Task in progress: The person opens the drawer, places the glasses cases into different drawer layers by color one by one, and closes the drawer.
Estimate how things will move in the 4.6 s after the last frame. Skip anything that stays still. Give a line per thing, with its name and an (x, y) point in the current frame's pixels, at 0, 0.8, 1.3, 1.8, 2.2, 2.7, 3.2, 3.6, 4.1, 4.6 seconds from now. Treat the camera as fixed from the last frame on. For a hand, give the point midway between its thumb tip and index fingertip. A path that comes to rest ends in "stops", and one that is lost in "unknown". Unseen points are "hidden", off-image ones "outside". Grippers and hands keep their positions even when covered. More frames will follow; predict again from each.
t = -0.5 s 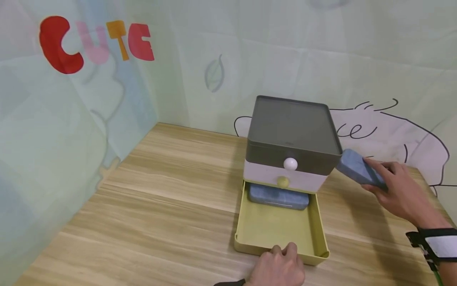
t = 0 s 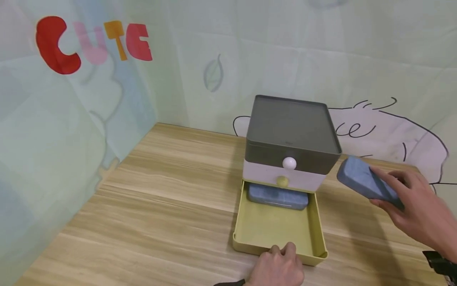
blue glasses case: (370, 183) (327, 206) (291, 208) (279, 214) (277, 220) stops
right hand: (360, 182) (316, 208) (280, 211) (267, 217) (264, 222) (264, 223) (265, 216) (300, 181) (315, 156) (319, 156)

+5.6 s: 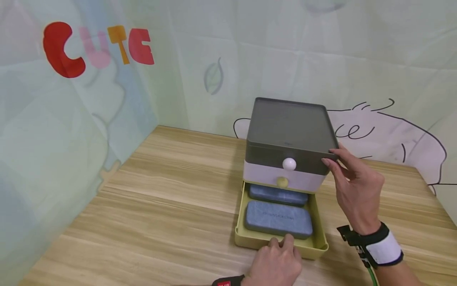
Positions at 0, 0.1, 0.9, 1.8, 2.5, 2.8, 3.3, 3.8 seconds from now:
blue glasses case: (279, 218) (279, 218) (279, 211) (278, 202) (278, 197) (278, 195) (277, 192) (277, 189)
yellow-green plastic drawer: (280, 220) (280, 219) (280, 214) (279, 207) (279, 204) (278, 202) (278, 199) (278, 196)
left hand: (277, 249) (278, 250) (277, 242) (271, 233) (271, 223) (269, 220) (267, 211) (266, 207)

